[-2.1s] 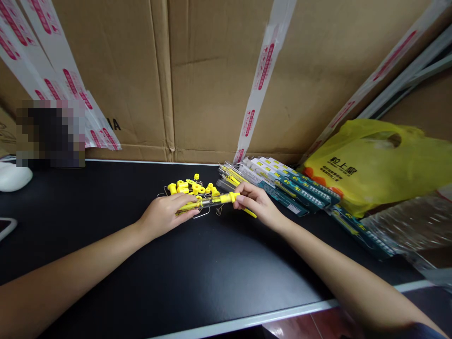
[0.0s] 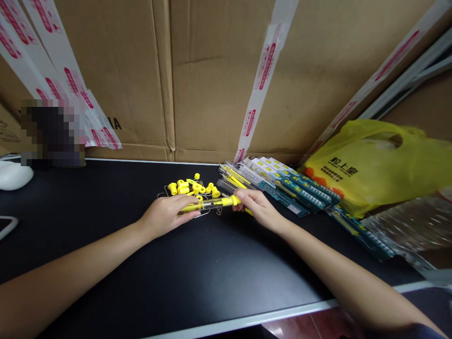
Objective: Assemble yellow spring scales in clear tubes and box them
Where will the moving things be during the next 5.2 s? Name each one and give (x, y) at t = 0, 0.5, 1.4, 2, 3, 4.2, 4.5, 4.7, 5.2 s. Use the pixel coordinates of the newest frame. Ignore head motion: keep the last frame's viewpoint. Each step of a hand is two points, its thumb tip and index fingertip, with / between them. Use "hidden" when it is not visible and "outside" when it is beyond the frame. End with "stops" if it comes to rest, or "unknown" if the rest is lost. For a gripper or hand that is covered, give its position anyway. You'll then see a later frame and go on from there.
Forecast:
left hand: (198, 214)/(199, 203) (199, 213)/(198, 203) (200, 215)/(198, 205) (199, 213)/(197, 202) (200, 214)/(198, 203) (199, 216)/(198, 204) (199, 216)/(199, 204) (199, 214)/(198, 204) (198, 229)/(207, 207)
right hand: (236, 193)/(237, 209) (235, 196)/(238, 199) (235, 193)/(237, 212) (236, 195)/(238, 200) (236, 196)/(238, 206) (237, 196)/(240, 213) (236, 195)/(240, 215) (236, 198)/(233, 199) (234, 192)/(232, 194)

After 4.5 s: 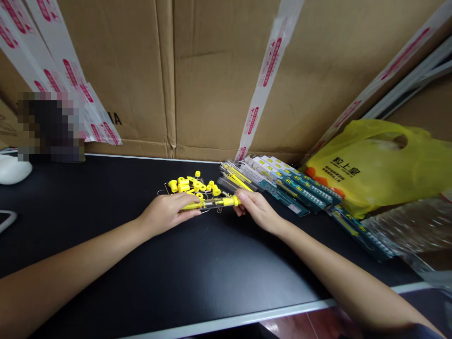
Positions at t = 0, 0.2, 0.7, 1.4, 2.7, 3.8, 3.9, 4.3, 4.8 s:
yellow spring scale in clear tube: (208, 203) (208, 203) (208, 206) (215, 211) (210, 187) stops
left hand: (199, 213)/(199, 202) (199, 212)/(198, 202) (198, 227)/(207, 205) (201, 252)/(215, 219) (183, 179)/(172, 178) (182, 180)/(173, 172) (182, 180)/(174, 173) (184, 182)/(173, 179) (185, 183)/(173, 181)
right hand: (237, 194)/(240, 213) (237, 196)/(233, 197) (235, 190)/(233, 192) (241, 184)/(236, 189) (238, 194)/(238, 190) (237, 193)/(239, 189) (237, 191)/(240, 191) (238, 187)/(242, 194) (239, 187)/(237, 192)

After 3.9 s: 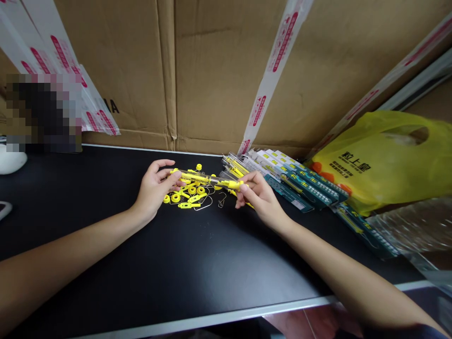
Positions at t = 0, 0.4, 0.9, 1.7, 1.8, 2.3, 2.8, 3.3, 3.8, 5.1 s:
left hand: (182, 173)/(173, 165) (184, 175)/(172, 172) (185, 177)/(172, 174) (186, 177)/(176, 176) (187, 178)/(176, 176) (188, 178)/(174, 174) (186, 176)/(173, 177) (183, 174)/(180, 174) (187, 182)/(184, 172) (185, 176)/(175, 173)

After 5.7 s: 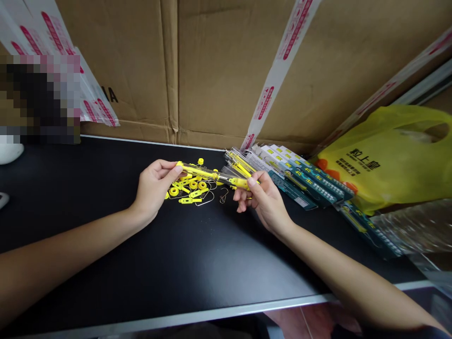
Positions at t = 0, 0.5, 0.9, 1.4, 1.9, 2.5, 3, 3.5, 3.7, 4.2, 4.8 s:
left hand: (184, 167)/(179, 167) (179, 163)/(174, 164) (180, 165)/(174, 165) (181, 167)/(174, 169) (186, 172)/(178, 171) (180, 163)/(172, 164) (179, 163)/(174, 153) (180, 163)/(178, 158) (180, 163)/(178, 159) (180, 163)/(172, 164) (181, 164)/(171, 163)
right hand: (248, 178)/(255, 183) (245, 182)/(251, 180) (248, 176)/(254, 183) (248, 181)/(254, 187) (258, 175)/(253, 201) (246, 180)/(251, 179) (245, 182)/(250, 177) (239, 189)/(249, 180) (239, 190)/(248, 181) (240, 190)/(255, 179) (239, 190)/(252, 185)

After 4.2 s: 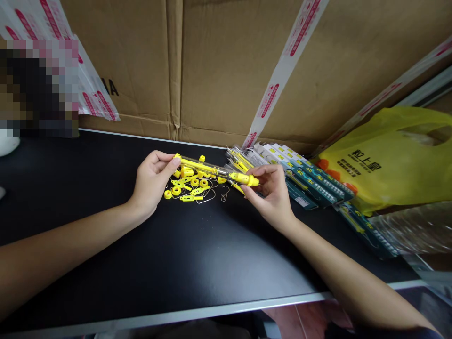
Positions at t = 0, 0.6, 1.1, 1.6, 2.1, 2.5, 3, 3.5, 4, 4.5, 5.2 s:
right hand: (242, 188)/(257, 177) (241, 188)/(255, 184) (247, 186)/(255, 184) (248, 183)/(254, 179) (248, 185)/(253, 179) (246, 189)/(250, 181) (247, 190)/(244, 175) (248, 194)/(257, 185) (244, 194)/(252, 188) (249, 192)/(254, 187) (262, 169)/(261, 185)

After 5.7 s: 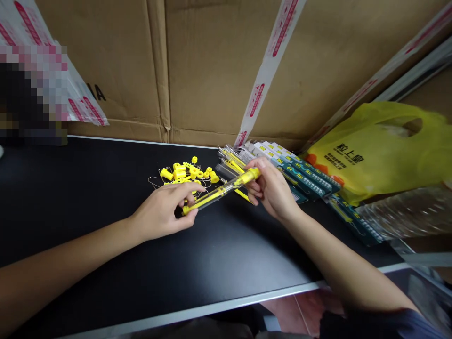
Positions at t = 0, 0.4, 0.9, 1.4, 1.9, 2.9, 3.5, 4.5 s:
yellow spring scale in clear tube: (220, 192) (203, 202) (201, 205) (210, 197) (214, 195) (209, 198) (211, 200) (214, 207)
left hand: (192, 209)/(203, 193) (202, 215)/(208, 192) (199, 211)/(210, 195) (208, 207)/(218, 189) (216, 208)/(225, 187) (213, 204)/(232, 184) (212, 207)/(234, 189) (214, 214)/(238, 200)
right hand: (256, 163)/(251, 169) (230, 192)/(228, 187) (228, 206)/(223, 195) (234, 196)/(230, 184) (238, 188)/(230, 176) (237, 192)/(233, 183) (238, 193)/(237, 189) (241, 205)/(242, 209)

